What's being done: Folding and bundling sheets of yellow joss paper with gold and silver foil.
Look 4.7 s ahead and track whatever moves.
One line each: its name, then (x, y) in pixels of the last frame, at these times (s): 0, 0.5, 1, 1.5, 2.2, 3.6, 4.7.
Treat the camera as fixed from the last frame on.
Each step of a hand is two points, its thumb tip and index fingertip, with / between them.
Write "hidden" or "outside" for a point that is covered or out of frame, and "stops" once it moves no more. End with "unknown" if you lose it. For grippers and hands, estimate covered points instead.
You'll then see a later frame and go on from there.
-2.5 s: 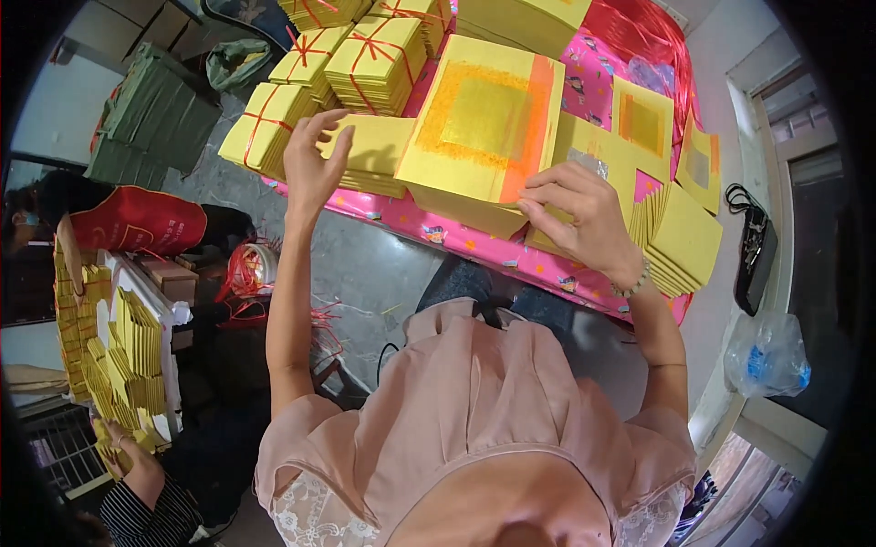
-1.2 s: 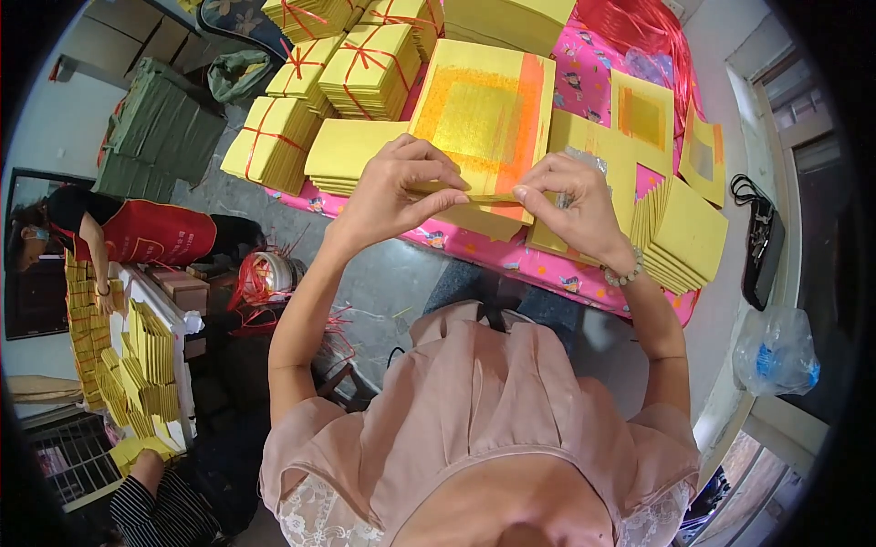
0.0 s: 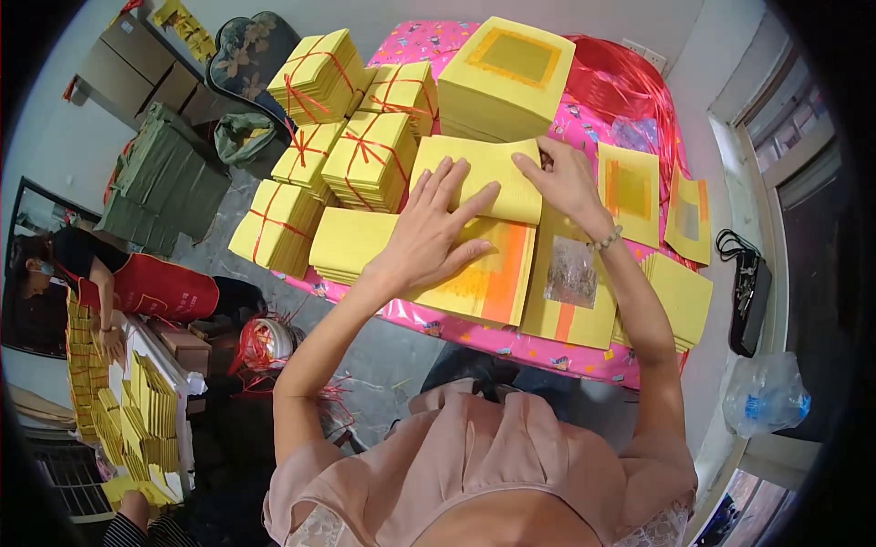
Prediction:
right hand: (517, 161)/(532, 161) (494, 143)/(493, 137) (489, 148)/(488, 146) (488, 151)/(487, 147) (511, 250)/(503, 210) (515, 260)/(497, 220) (520, 223)/(520, 200)

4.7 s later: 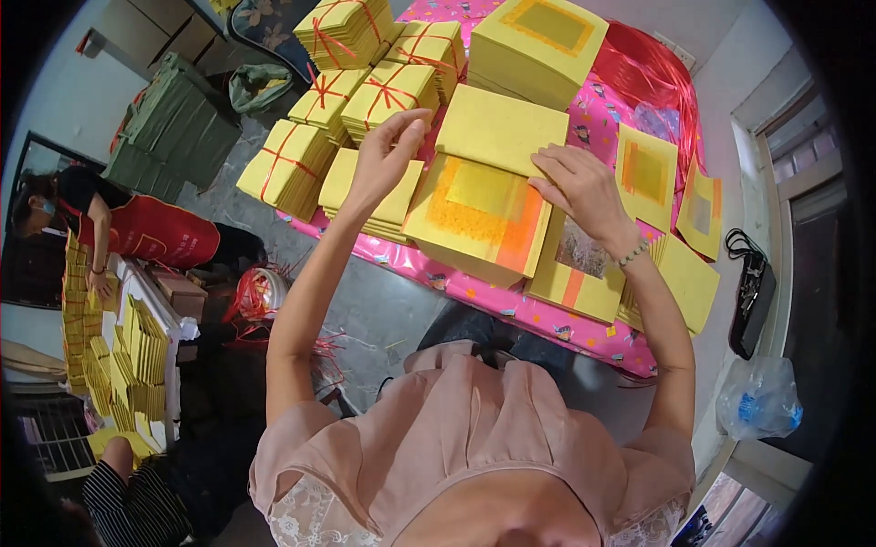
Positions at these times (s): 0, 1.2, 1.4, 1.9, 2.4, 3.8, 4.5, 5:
yellow joss paper sheets with gold foil: (501, 131) (378, 179) (383, 180) (389, 183) (390, 181) (366, 177) stops
yellow joss paper sheets with gold foil: (479, 209) (479, 209) (479, 209) (479, 209) (479, 209) (495, 180) stops
left hand: (422, 120)/(429, 114) (347, 187)/(339, 174) (351, 187)/(343, 176) (357, 189)/(342, 176) (357, 189)/(337, 176) (451, 253)/(456, 223) (455, 239)/(455, 223) (456, 239)/(456, 219)
right hand: (537, 181)/(540, 158) (518, 202)/(511, 183) (520, 200)/(513, 183) (522, 198)/(514, 183) (530, 238)/(529, 215) (535, 244)/(537, 244) (527, 264)/(532, 255) (532, 251)/(537, 247)

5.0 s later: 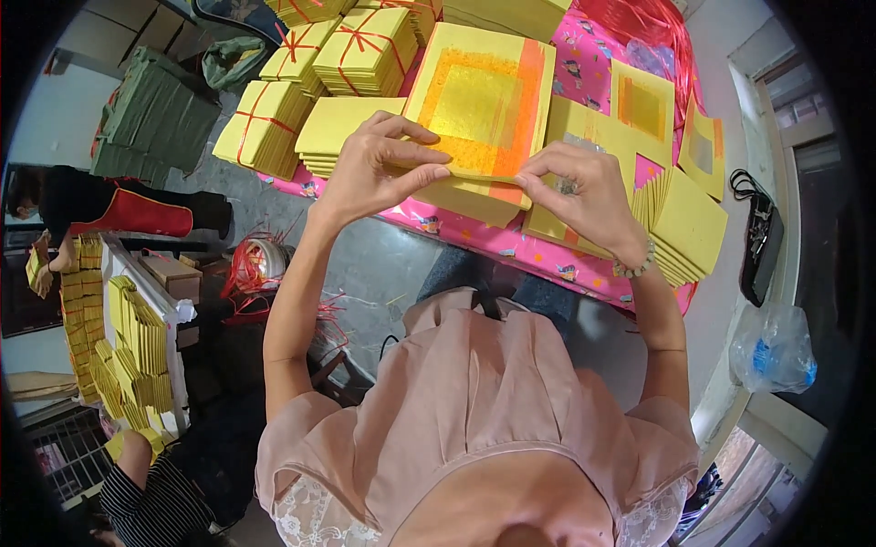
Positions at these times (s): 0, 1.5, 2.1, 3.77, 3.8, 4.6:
yellow joss paper sheets with gold foil: (480, 104) (485, 70) (485, 73) (490, 64) (489, 65) (481, 52)
right hand: (527, 183)/(533, 179) (498, 37)/(497, 34) (491, 43)/(491, 42) (527, 144)/(504, 112) (527, 144)/(503, 113) (532, 100)/(531, 78)

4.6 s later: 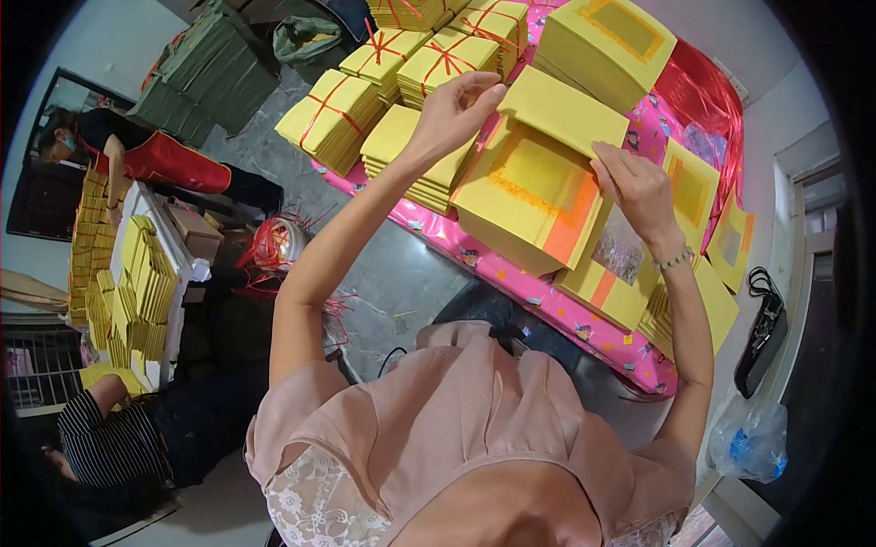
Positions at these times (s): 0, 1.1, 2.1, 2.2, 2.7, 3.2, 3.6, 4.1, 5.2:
yellow joss paper sheets with gold foil: (564, 112) (423, 141) (423, 140) (421, 140) (413, 136) stops
yellow joss paper sheets with gold foil: (531, 189) (531, 189) (531, 189) (549, 172) (569, 172) (571, 172) (570, 177) (568, 170) (579, 109)
left hand: (502, 91)/(500, 84) (386, 138)/(383, 126) (385, 134)/(379, 114) (388, 124)/(387, 105) (507, 249)/(522, 206) (516, 237)/(518, 205) (516, 236)/(519, 205) (514, 234)/(519, 202) (565, 190)/(589, 133)
right hand: (595, 166)/(600, 146) (567, 202)/(566, 185) (561, 261)/(574, 238) (560, 257)/(570, 241) (565, 242)/(568, 237) (567, 238)/(571, 236) (561, 262)/(570, 239) (572, 240)/(579, 235) (604, 116)/(613, 116)

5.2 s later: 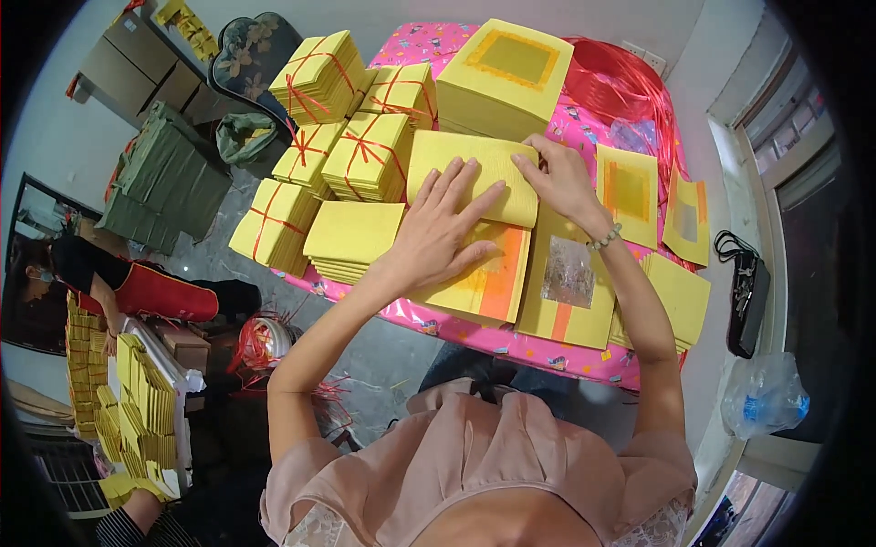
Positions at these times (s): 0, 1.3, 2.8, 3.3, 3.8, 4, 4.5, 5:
yellow joss paper sheets with gold foil: (475, 175) (478, 187) (478, 190) (476, 185) (483, 172) (479, 166) (384, 171) (363, 222)
right hand: (516, 159)/(525, 154) (488, 159)/(485, 150) (511, 262)/(493, 231) (513, 248)/(492, 221) (515, 220)/(511, 197) (509, 210)/(506, 193) (423, 217)/(416, 196) (372, 225)/(371, 202)

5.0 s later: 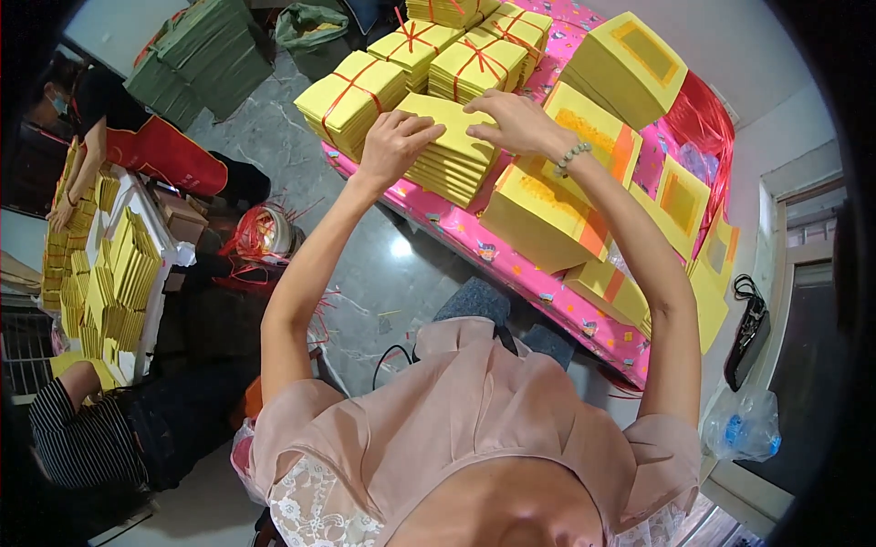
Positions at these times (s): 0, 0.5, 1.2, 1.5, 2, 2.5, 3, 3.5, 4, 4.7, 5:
yellow joss paper sheets with gold foil: (449, 127) (445, 147) (435, 147) (438, 144) (423, 119) hidden hidden hidden hidden hidden hidden
untied stack of folded yellow joss paper: (446, 153) (446, 153) (435, 156) (438, 152) (426, 118) (675, 186) (679, 257) (688, 249) (738, 305) (690, 300) (690, 304)
left hand: (426, 140)/(443, 127) (421, 163)/(439, 152) (425, 158)/(432, 170) (439, 156)/(434, 159) (409, 139)/(395, 126) (608, 240)/(583, 148) (638, 284)/(634, 218) (635, 266)/(623, 198) (735, 283)/(735, 249) (709, 296)/(687, 288) (708, 307)/(688, 294)
right hand: (469, 130)/(470, 110) (461, 174)/(453, 147) (461, 181)/(459, 158) (462, 178)/(467, 160) (452, 119)/(468, 98) (628, 244)/(679, 174) (645, 289)/(685, 245) (645, 280)/(696, 246) (708, 351)/(721, 335) (666, 339)/(677, 336) (665, 341)/(676, 338)

